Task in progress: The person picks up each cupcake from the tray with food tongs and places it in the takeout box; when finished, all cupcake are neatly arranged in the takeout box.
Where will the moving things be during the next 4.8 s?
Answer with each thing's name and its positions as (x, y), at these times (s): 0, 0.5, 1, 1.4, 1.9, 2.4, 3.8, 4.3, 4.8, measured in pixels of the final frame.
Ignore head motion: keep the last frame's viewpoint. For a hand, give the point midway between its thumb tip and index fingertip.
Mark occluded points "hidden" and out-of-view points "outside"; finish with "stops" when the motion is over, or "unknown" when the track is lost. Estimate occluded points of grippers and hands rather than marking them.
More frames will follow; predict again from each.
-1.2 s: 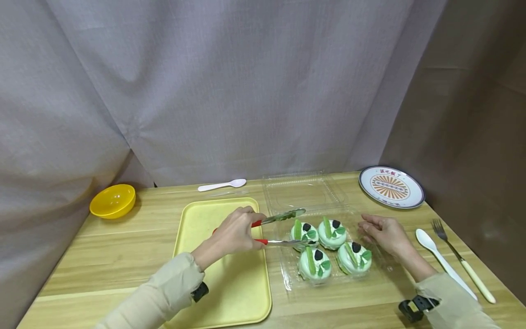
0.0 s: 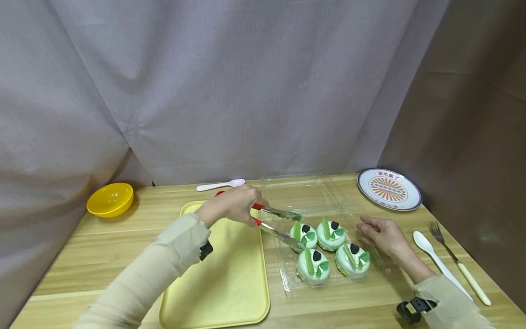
metal tongs with red handles: (262, 216) (263, 221) (263, 226) (263, 228) (260, 228) (259, 227) (239, 223) (201, 229) (154, 241)
left hand: (270, 217) (271, 224) (270, 230) (268, 232) (267, 233) (267, 231) (250, 223) (211, 229) (166, 240)

